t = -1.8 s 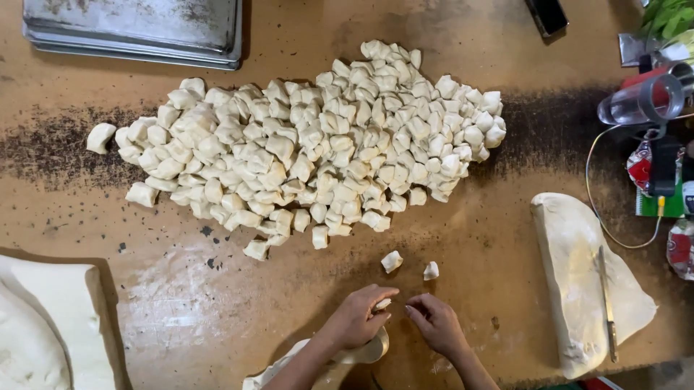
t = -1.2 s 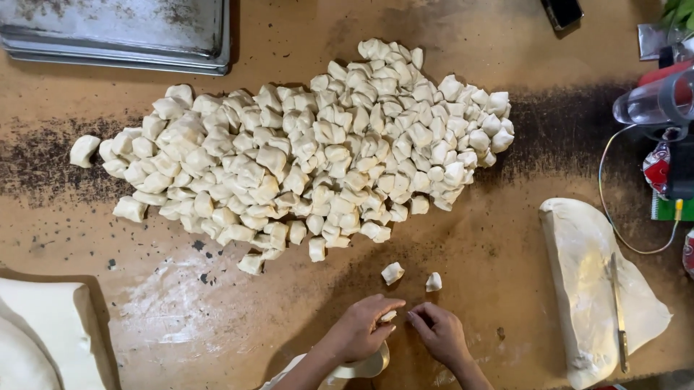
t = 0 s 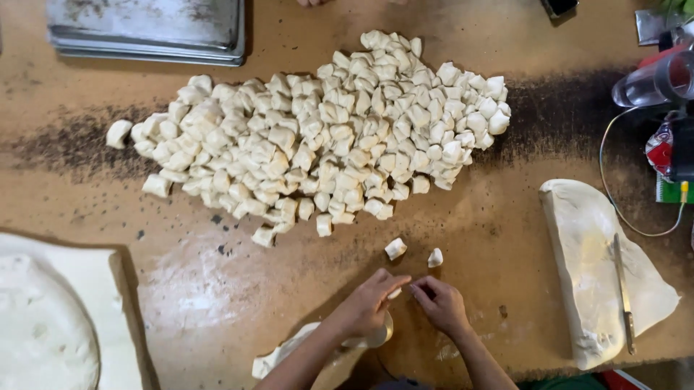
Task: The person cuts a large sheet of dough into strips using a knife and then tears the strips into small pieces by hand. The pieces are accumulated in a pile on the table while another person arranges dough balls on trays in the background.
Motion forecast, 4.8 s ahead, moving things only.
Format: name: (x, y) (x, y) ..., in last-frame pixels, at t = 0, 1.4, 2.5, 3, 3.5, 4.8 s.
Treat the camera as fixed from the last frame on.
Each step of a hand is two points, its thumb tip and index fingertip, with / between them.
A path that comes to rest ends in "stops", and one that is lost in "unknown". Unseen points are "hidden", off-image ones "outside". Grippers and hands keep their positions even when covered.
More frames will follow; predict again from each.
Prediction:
dough strip: (317, 334) outside (316, 351) (303, 354) (301, 389) (287, 376)
left hand: (391, 303)/(410, 278) outside/(397, 366) (397, 376)/(405, 369) (381, 345)/(379, 347) (370, 351)/(368, 352) (356, 348)/(359, 346)
right hand: (414, 289)/(415, 289) (386, 368)/(404, 321) (384, 321)/(399, 299) (371, 325)/(386, 315) (363, 359)/(363, 353) (347, 333)/(357, 320)

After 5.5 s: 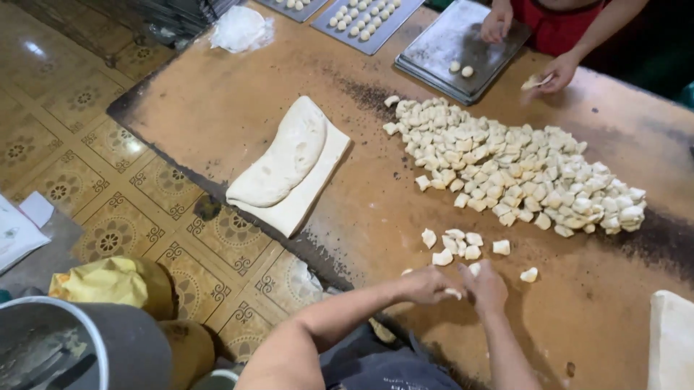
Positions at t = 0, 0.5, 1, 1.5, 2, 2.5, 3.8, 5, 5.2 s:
long kitchen knife: outside outside outside outside outside outside outside outside (676, 302)
dough strip: (434, 284) (440, 271) (452, 263) (459, 271) (461, 286) (486, 307) hidden hidden hidden
handful of small dough pieces: (458, 245) (458, 245) (458, 245) (458, 245) (458, 245) (458, 245) (481, 232) hidden hidden
left hand: (454, 293)/(460, 292) (450, 283)/(448, 282) (451, 272)/(463, 265) (440, 275)/(478, 245) (473, 300)/(480, 292) (489, 322)/(487, 320) (470, 253)/(474, 231) (545, 251)/(535, 230) (589, 319)/(574, 287)
right hand: (457, 265)/(473, 266) (455, 263)/(464, 267) (454, 260)/(455, 261) (450, 270)/(463, 257) (470, 281)/(488, 272) (489, 288)/(497, 294) (477, 248)/(501, 226) outside (668, 342)/(677, 309)

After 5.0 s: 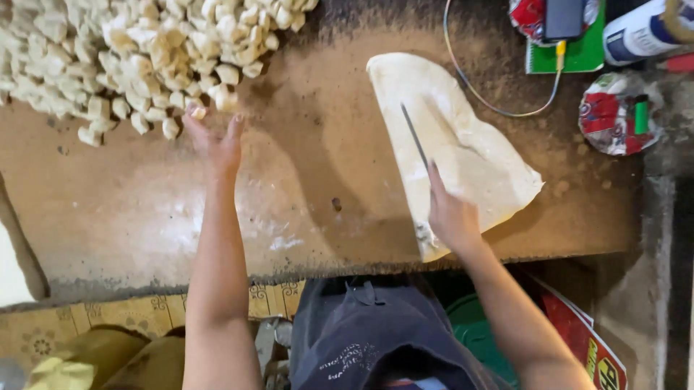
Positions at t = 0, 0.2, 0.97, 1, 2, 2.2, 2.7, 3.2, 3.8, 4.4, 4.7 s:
long kitchen knife: (424, 158) (383, 72) (448, 224) (441, 195) (441, 157) (412, 73) (465, 330) (461, 176) (458, 188) (458, 188) hidden
dough strip: hidden hidden hidden hidden hidden (395, 180) (395, 180) (402, 172) (246, 251) (116, 269) (182, 241)
left hand: (240, 123)/(204, 114) (293, 177)/(266, 153) (241, 236)/(232, 230) (245, 240)/(236, 232) (263, 252)/(252, 242) (270, 261)/(261, 250) (299, 247)/(291, 234) (378, 85)/(365, 70) (90, 330)/(62, 301) (145, 280)/(161, 255) (169, 294)/(159, 263)
right hand: (432, 197)/(429, 162) (397, 120)/(391, 77) (454, 262)/(457, 241) (448, 235)/(448, 206) (449, 201)/(444, 165) (416, 118)/(411, 75) (476, 357)/(477, 326) (448, 227)/(462, 203) (383, 205)/(381, 192) (155, 232)/(155, 225) (183, 177)/(195, 155)

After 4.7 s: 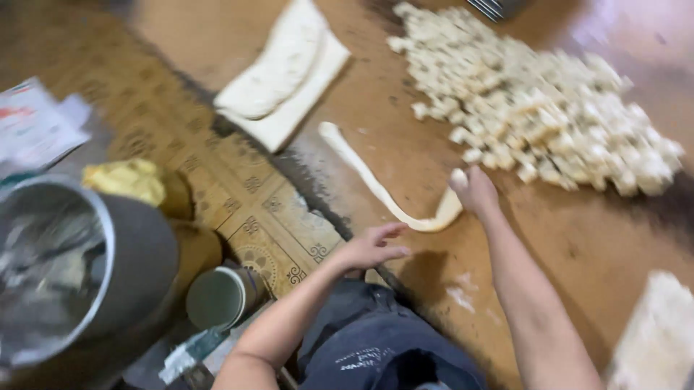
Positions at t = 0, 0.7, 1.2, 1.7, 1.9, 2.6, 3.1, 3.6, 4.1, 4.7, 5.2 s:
dough strip: (399, 214) (351, 204) (346, 182) (369, 206) (366, 196) (362, 189) (368, 197) (373, 206) (366, 196) (364, 199) (356, 172)
left hand: (408, 250)/(404, 220) (434, 208)/(440, 169) (425, 164)/(431, 149) (445, 212)/(442, 212) (431, 211)/(442, 186) (412, 193)/(434, 150) (431, 202)/(446, 180) (443, 210)/(435, 214) (434, 197)/(440, 190) (429, 201)/(433, 194) (411, 184)/(430, 157)
right hand: (449, 183)/(467, 178) (444, 170)/(448, 195) (410, 152)/(415, 139) (443, 179)/(455, 189) (431, 201)/(450, 169) (421, 182)/(426, 168) (440, 183)/(448, 161) (445, 182)/(462, 189) (439, 178)/(444, 184) (426, 183)/(431, 182) (407, 177)/(409, 172)

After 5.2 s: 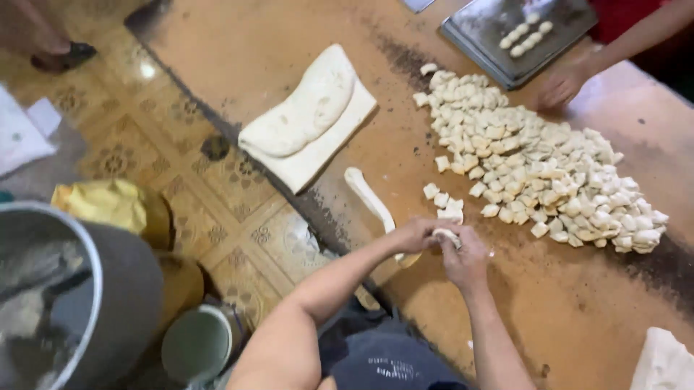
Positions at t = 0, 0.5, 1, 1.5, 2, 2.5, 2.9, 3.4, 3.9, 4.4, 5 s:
dough strip: (390, 227) (384, 223) (389, 221) (404, 234) (394, 231) (384, 211) (376, 194) (381, 203) (367, 190) (373, 218) (414, 250)
left hand: (441, 242)/(462, 218) (419, 246)/(453, 216) (444, 258)/(454, 233) (451, 266)/(465, 257) (451, 256)/(448, 256) (435, 232)/(441, 229) (427, 223)/(446, 202) (409, 219)/(443, 192) (412, 213)/(428, 201) (416, 229)/(413, 231) (422, 246)/(417, 249)
right hand: (441, 235)/(443, 232) (424, 239)/(430, 233) (441, 251)/(456, 234) (460, 246)/(475, 235) (456, 232)/(470, 234) (442, 216)/(453, 218) (425, 211)/(428, 207) (422, 216)/(431, 205) (420, 208)/(440, 196) (430, 211)/(442, 212) (435, 222)/(446, 228)

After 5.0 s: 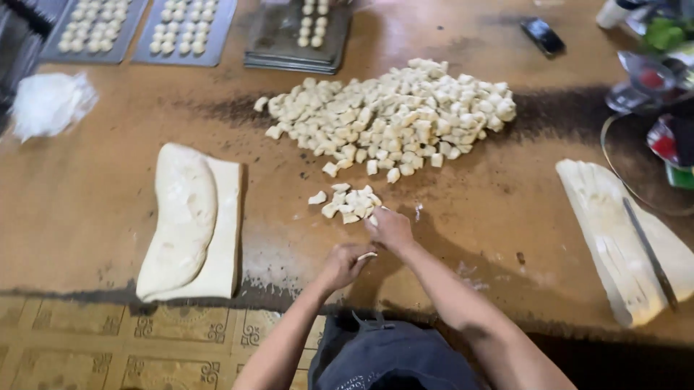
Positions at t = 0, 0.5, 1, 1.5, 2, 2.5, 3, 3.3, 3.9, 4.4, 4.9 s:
dough strip: (363, 257) (351, 231) (353, 232) (358, 229) (337, 225) (368, 235) (381, 236) (351, 243) (356, 234) hidden hidden
handful of small dough pieces: (349, 203) (349, 203) (349, 203) (349, 203) (349, 203) (349, 203) (349, 203) (349, 203) (349, 203) (373, 154) hidden
left hand: (366, 248)/(365, 253) (359, 232)/(361, 228) (356, 224)/(366, 202) (359, 233)/(363, 201) (340, 226)/(347, 198) (366, 244)/(371, 240) (385, 242)/(380, 256) (361, 240)/(363, 210) (355, 241)/(364, 234) (362, 175)/(365, 148) (490, 247)/(483, 244)
right hand: (361, 221)/(373, 217) (351, 215)/(358, 210) (350, 221)/(354, 210) (350, 230)/(350, 218) (348, 219)/(358, 191) (358, 208)/(375, 200) (375, 229)/(386, 233) (369, 233)/(369, 206) (363, 226)/(384, 206) (376, 177)/(393, 144) (498, 267)/(497, 257)

